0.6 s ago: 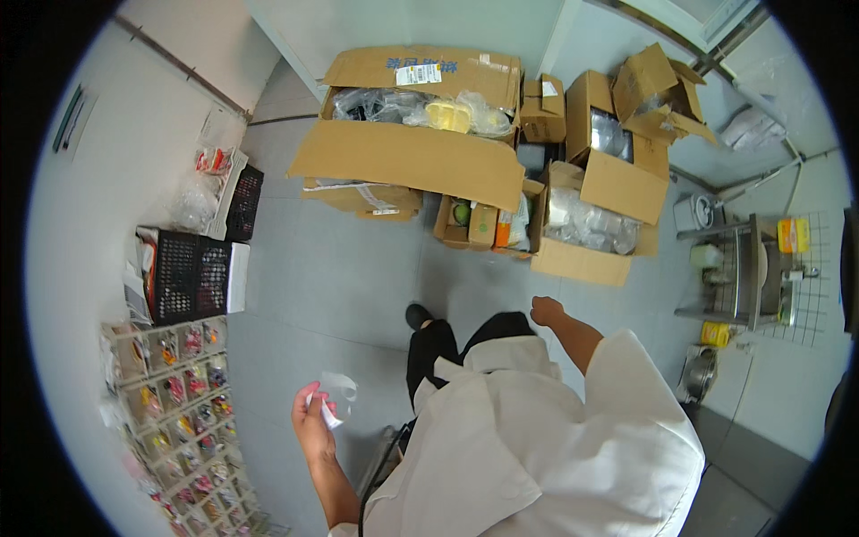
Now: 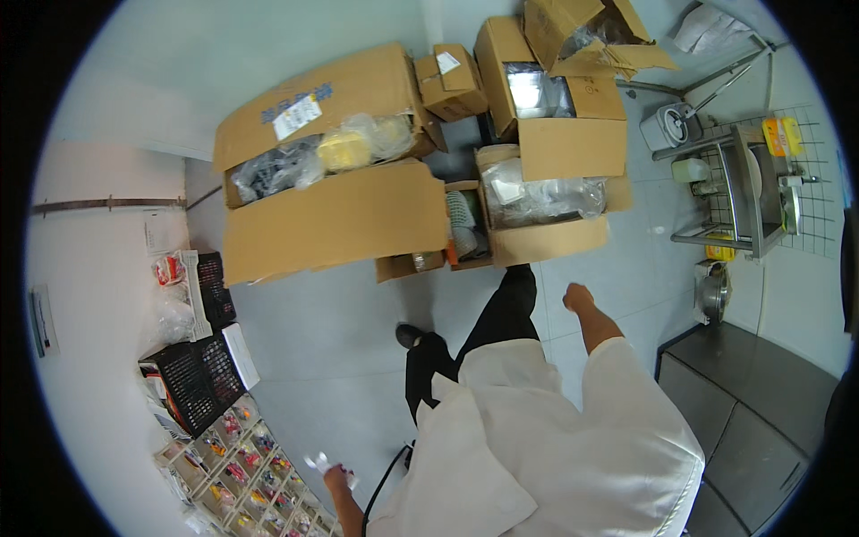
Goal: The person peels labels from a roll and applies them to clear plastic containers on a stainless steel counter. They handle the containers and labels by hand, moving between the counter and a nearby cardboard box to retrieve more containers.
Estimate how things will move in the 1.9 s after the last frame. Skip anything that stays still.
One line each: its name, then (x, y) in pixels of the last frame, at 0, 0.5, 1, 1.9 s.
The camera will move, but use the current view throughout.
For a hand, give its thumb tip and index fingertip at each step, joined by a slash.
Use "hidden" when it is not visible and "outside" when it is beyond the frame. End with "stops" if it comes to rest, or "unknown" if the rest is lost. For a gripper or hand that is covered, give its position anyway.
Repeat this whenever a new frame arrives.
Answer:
white label backing strip: (329, 470) (434, 470) (511, 450) (556, 438)
left hand: (344, 467)/(342, 466) (433, 466)/(438, 468) (526, 449)/(526, 447) (567, 438)/(569, 437)
right hand: (568, 297)/(570, 294) (595, 253)/(595, 253) (587, 206)/(590, 201) (571, 186)/(559, 172)

